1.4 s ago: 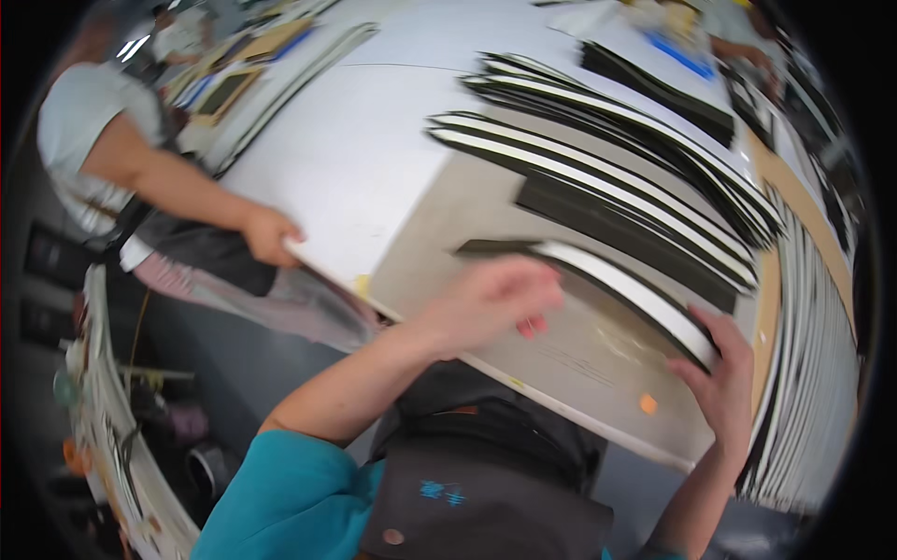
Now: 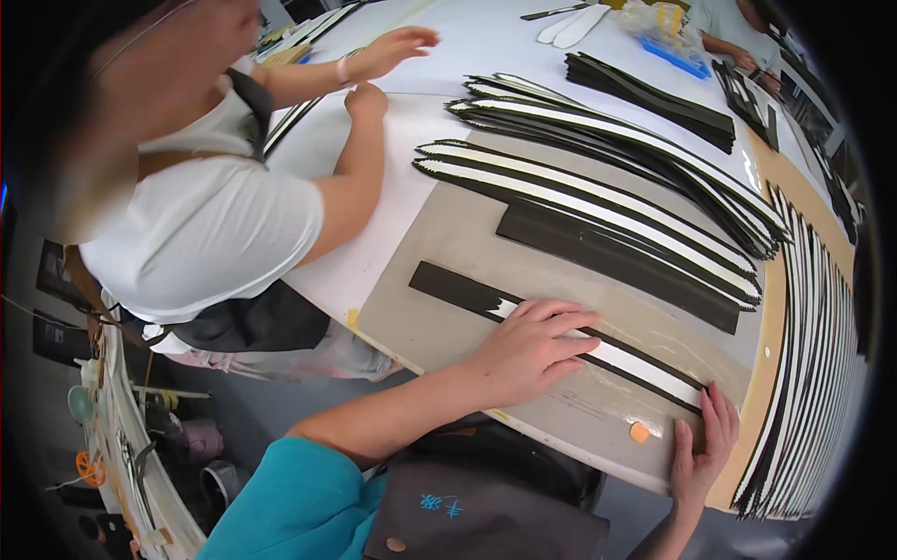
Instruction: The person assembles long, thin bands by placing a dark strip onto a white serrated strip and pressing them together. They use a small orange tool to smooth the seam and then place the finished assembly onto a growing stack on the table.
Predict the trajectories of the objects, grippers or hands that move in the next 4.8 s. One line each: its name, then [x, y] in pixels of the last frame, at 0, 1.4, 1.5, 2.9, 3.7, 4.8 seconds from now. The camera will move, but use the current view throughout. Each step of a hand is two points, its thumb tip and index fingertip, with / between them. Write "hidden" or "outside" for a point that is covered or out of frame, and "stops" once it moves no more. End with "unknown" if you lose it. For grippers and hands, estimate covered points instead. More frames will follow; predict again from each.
dark strip with white serrated lining: [577, 343] [570, 341] [571, 341] [571, 347] [569, 345] [622, 365]
right hand: [681, 428]/[703, 395] [667, 422]/[689, 396] [667, 422]/[689, 396] [668, 419]/[685, 401] [672, 417]/[686, 401] [681, 440]/[710, 411]

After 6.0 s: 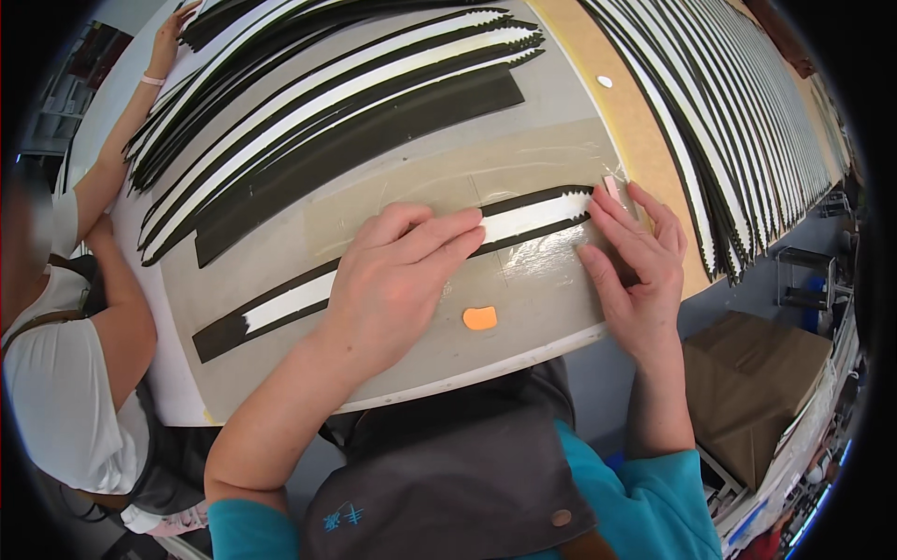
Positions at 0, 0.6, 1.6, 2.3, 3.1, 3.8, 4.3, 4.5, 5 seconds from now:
dark strip with white serrated lining: [395, 253] [387, 254] [356, 270] [338, 278] [336, 273] [332, 281] [327, 282] [326, 282] [329, 276]
left hand: [437, 265]/[475, 234] [438, 260]/[479, 225] [464, 257]/[476, 214] [431, 242]/[443, 211] [388, 244]/[395, 216] [402, 273]/[412, 253] [402, 275]/[413, 255] [400, 280]/[414, 252] [436, 295]/[436, 247]
right hand: [584, 250]/[591, 207] [590, 204]/[605, 170] [509, 216]/[508, 210] [512, 268]/[492, 209] [494, 267]/[480, 218] [497, 263]/[464, 226] [491, 271]/[466, 230] [506, 273]/[481, 230] [503, 272]/[474, 227]

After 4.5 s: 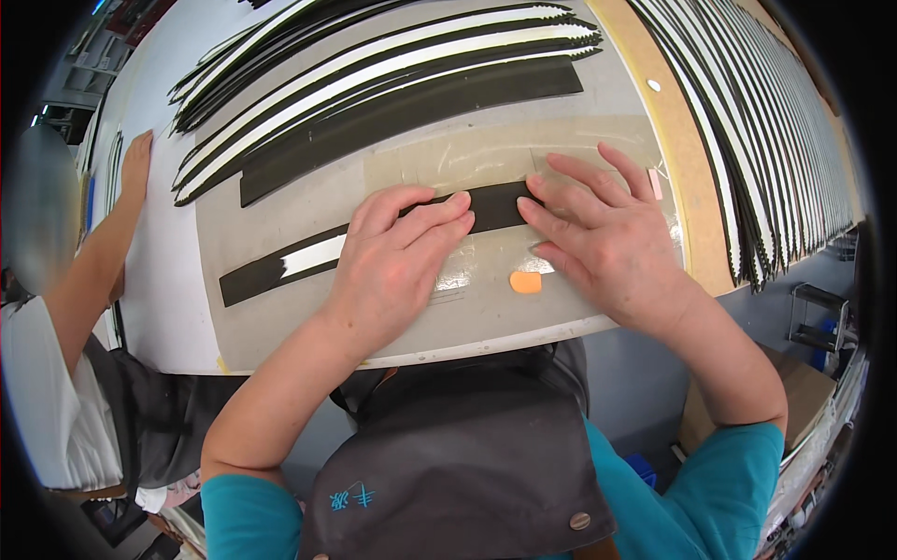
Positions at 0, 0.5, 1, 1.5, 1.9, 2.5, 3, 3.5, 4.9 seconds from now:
small flat orange tool: [526, 281] [526, 281] [526, 281] [526, 281] [526, 281] [526, 281] [526, 281] [526, 281] [520, 242]
left hand: [448, 244]/[467, 218] [480, 264]/[488, 216] [454, 276]/[459, 223] [431, 263]/[445, 219] [450, 228]/[441, 200] [449, 253]/[465, 204] [442, 246]/[480, 213] [386, 269]/[402, 234] [422, 271]/[435, 226]
right hand: [550, 251]/[534, 205] [547, 251]/[527, 202] [559, 254]/[540, 205] [569, 245]/[555, 204] [552, 214]/[553, 181] [559, 239]/[545, 211] [552, 245]/[545, 215] [563, 232]/[557, 214] [527, 243]/[542, 242]

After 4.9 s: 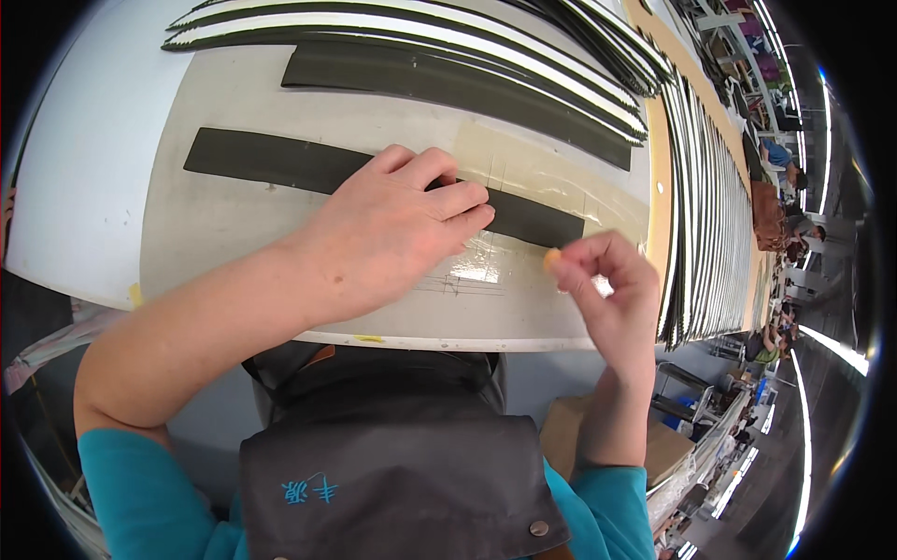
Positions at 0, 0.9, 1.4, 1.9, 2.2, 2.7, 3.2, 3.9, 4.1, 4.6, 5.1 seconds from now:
dark strip with white serrated lining: [395, 178] [392, 186] [389, 180] [388, 184] [397, 186] [432, 194] [448, 188] [456, 175] [455, 162] [406, 175] [411, 182]
small flat orange tool: [554, 260] [515, 193] [505, 239] [536, 260] [565, 287] stops
left hand: [439, 251]/[478, 215] [443, 254]/[478, 221] [443, 255]/[478, 220] [443, 256]/[476, 222] [442, 246]/[480, 209] [484, 235]/[508, 212] [496, 213]/[502, 203] [527, 197]/[532, 193] [518, 191]/[533, 183] [449, 231]/[463, 217] [482, 214]/[497, 187]
right hand: [553, 263]/[565, 266] [520, 188]/[525, 191] [509, 236]/[518, 237] [534, 262]/[542, 264] [562, 263]/[579, 234] [532, 244]/[543, 221] [532, 228]/[535, 208] [545, 215]/[553, 199] [551, 213]/[564, 190] [562, 186]/[570, 174] [535, 227]/[567, 199]

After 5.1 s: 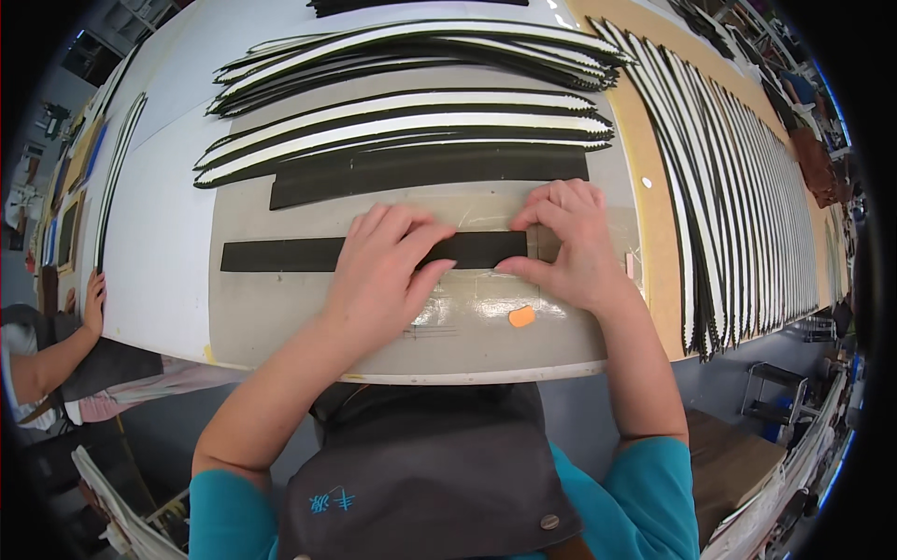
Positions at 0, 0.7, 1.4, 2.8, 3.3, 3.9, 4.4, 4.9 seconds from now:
dark strip with white serrated lining: [376, 253] [403, 261] [424, 242] [454, 236] [447, 246] [443, 256] [456, 261] [451, 228]
left hand: [442, 265]/[446, 239] [477, 257]/[475, 246] [492, 244]/[492, 220] [326, 269]/[323, 264] [318, 281]/[322, 259] [324, 302]/[321, 260] [319, 279]/[314, 263] [310, 251]/[301, 251]
right hand: [508, 262]/[526, 229] [524, 255]/[542, 244] [571, 227]/[593, 229] [593, 227]/[594, 215] [596, 209]/[595, 201] [590, 213]/[586, 201] [608, 215]/[596, 198] [600, 190]/[596, 198]

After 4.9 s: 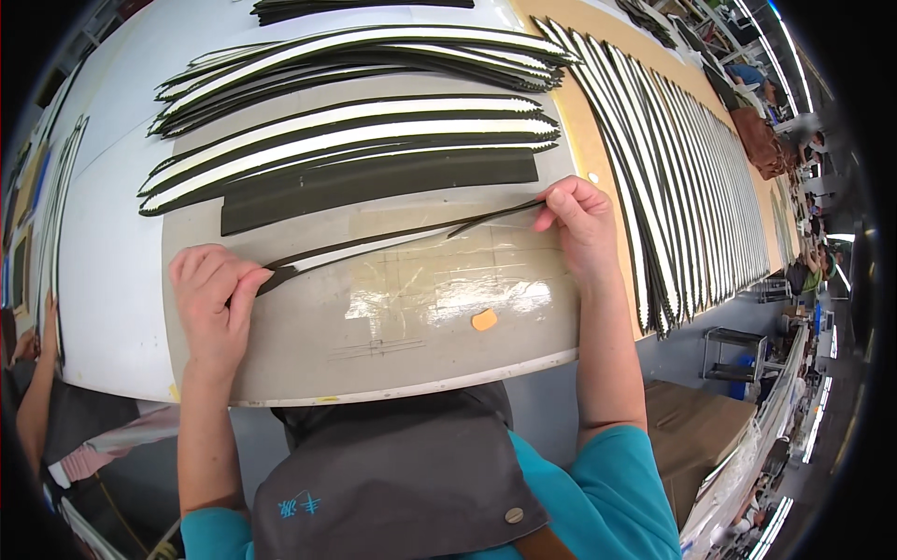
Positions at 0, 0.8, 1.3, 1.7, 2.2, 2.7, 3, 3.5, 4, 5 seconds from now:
dark strip with white serrated lining: [399, 239] [377, 228] [380, 199] [375, 175] [379, 172] [376, 179] [389, 177] stops
left hand: [263, 276]/[255, 277] [247, 281]/[244, 267] [235, 249]/[230, 229] [247, 219]/[244, 204] [255, 234]/[233, 182] [268, 232]/[256, 191] [264, 227]/[248, 186] [333, 151]/[314, 125] [330, 156]/[321, 128] [363, 144]/[360, 126]
right hand: [545, 192]/[541, 200] [594, 180]/[583, 187] [565, 184]/[565, 166] [540, 183]/[544, 157] [521, 193]/[541, 146] [536, 189]/[547, 150] [537, 187]/[548, 148] [544, 177]/[549, 160] [538, 181]/[542, 165] [550, 164]/[551, 143]

